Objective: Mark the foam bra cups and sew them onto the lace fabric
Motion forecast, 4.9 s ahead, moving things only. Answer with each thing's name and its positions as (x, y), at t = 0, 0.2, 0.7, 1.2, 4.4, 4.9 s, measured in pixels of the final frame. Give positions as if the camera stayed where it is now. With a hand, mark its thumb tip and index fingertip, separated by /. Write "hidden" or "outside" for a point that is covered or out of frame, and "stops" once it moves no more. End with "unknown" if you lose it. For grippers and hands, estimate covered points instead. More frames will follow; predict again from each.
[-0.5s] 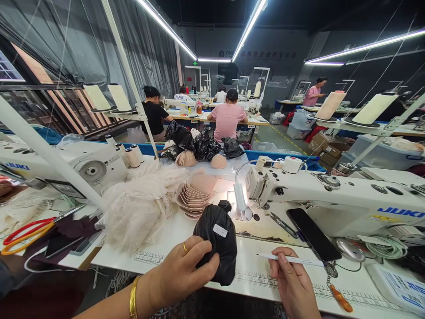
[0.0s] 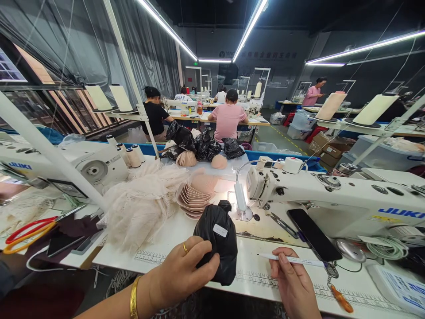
black plastic bag with white label: (217, 243) (217, 243) (216, 243) (215, 244) (264, 158) (263, 159)
left hand: (206, 256)/(217, 258) (205, 256)/(217, 258) (205, 258)/(216, 260) (203, 257)/(216, 260) (259, 162)/(261, 158) (236, 145)/(236, 144)

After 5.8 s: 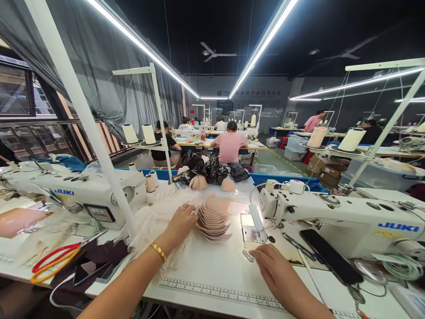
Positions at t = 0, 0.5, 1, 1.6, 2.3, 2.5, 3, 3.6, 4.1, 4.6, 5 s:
single beige foam bra cup: (212, 234) (198, 250) (243, 259) (240, 257) (240, 257) (240, 257) (240, 257) hidden hidden hidden hidden
thick stack of beige foam bra cups: (214, 220) (214, 220) (214, 220) (214, 220) (215, 216) (215, 215) (220, 226) (250, 262) (252, 260) (253, 251) (253, 251)
thin stack of beige foam bra cups: (210, 226) (210, 226) (210, 226) (210, 225) (210, 221) (210, 220) (213, 227) (207, 253) (210, 251) stops
cream lace piece: hidden hidden hidden hidden hidden hidden hidden (203, 216) (207, 225) (202, 249) (195, 238)
left hand: (192, 218)/(196, 224) (204, 236)/(204, 243) (194, 230)/(194, 230) (202, 232)/(204, 234) (197, 216)/(199, 220) (195, 211)/(198, 217) (198, 215)/(199, 223) (192, 241)/(194, 233) (208, 215)/(208, 219) (209, 229)/(210, 235) (205, 209)/(218, 200)
right hand: (260, 259)/(248, 255) (235, 263)/(230, 244) (259, 260)/(256, 252) (235, 242)/(227, 240) (231, 225)/(223, 220) (229, 225)/(221, 220) (238, 231)/(232, 234) (268, 268)/(270, 274) (272, 265)/(268, 271) (228, 239)/(224, 228) (266, 261)/(263, 257)

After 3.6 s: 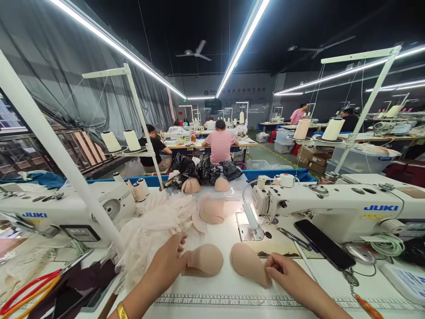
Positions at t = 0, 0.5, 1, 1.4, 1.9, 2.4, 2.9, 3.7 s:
thick stack of beige foam bra cups: (249, 263) (250, 262) (250, 254) stops
cream lace piece: (198, 222) (202, 230) (199, 257) (191, 245) hidden hidden hidden hidden
sheer pink fabric piece: (211, 211) (211, 211) (211, 211) (214, 210) (216, 210) (206, 201) (196, 228) (200, 257)
left hand: (187, 250)/(189, 240) (202, 220)/(203, 224) (204, 235)/(206, 241) (199, 214)/(212, 203) (212, 217)/(221, 210) (208, 192)/(205, 189) (190, 208)/(195, 216) (178, 230)/(183, 230)
right hand: (267, 267)/(270, 272) (270, 264)/(268, 270) (225, 242)/(219, 231) (265, 260)/(261, 256) (247, 249)/(245, 232) (257, 261)/(253, 251) (252, 266)/(245, 266) (218, 277)/(210, 271)

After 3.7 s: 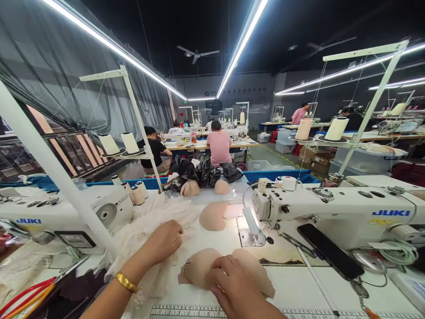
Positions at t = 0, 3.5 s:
thick stack of beige foam bra cups: (253, 271) outside
thin stack of beige foam bra cups: (201, 269) (211, 259)
left hand: (176, 236)/(181, 236) outside
right hand: (217, 288)/(209, 282) (281, 304)/(268, 286)

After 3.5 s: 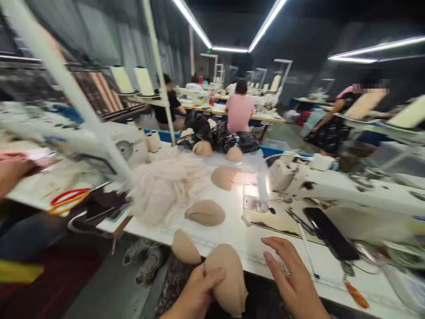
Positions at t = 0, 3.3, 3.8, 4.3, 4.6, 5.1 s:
white marking pen: (308, 251) (308, 251) (308, 251) (308, 251) (301, 271) (289, 269)
thick stack of beige foam bra cups: (226, 277) (223, 271) (240, 279) (256, 286) (272, 304) (271, 317)
left hand: (226, 271)/(230, 265) (194, 205)/(199, 198) unknown
right hand: (262, 258)/(254, 244) (224, 280)/(230, 241) unknown

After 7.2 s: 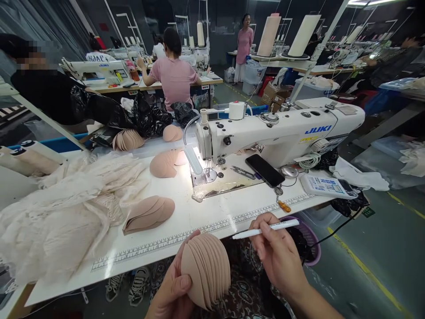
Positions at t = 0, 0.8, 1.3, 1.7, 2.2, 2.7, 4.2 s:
white marking pen: (266, 229) (253, 236) (254, 238) (254, 242) (255, 241) (253, 243) (250, 250)
thick stack of beige foam bra cups: (205, 269) (205, 278) stops
left hand: (187, 274)/(194, 232) (191, 293)/(195, 242) (189, 291)/(197, 242) (191, 293)/(197, 243) (192, 290)/(199, 242) (191, 293)/(199, 244) (197, 293)/(202, 242)
right hand: (262, 221)/(255, 231) (248, 224)/(247, 242) (249, 226)/(248, 244) (250, 230)/(247, 247) (251, 231)/(248, 246) (247, 233)/(244, 249) (242, 241)/(239, 257)

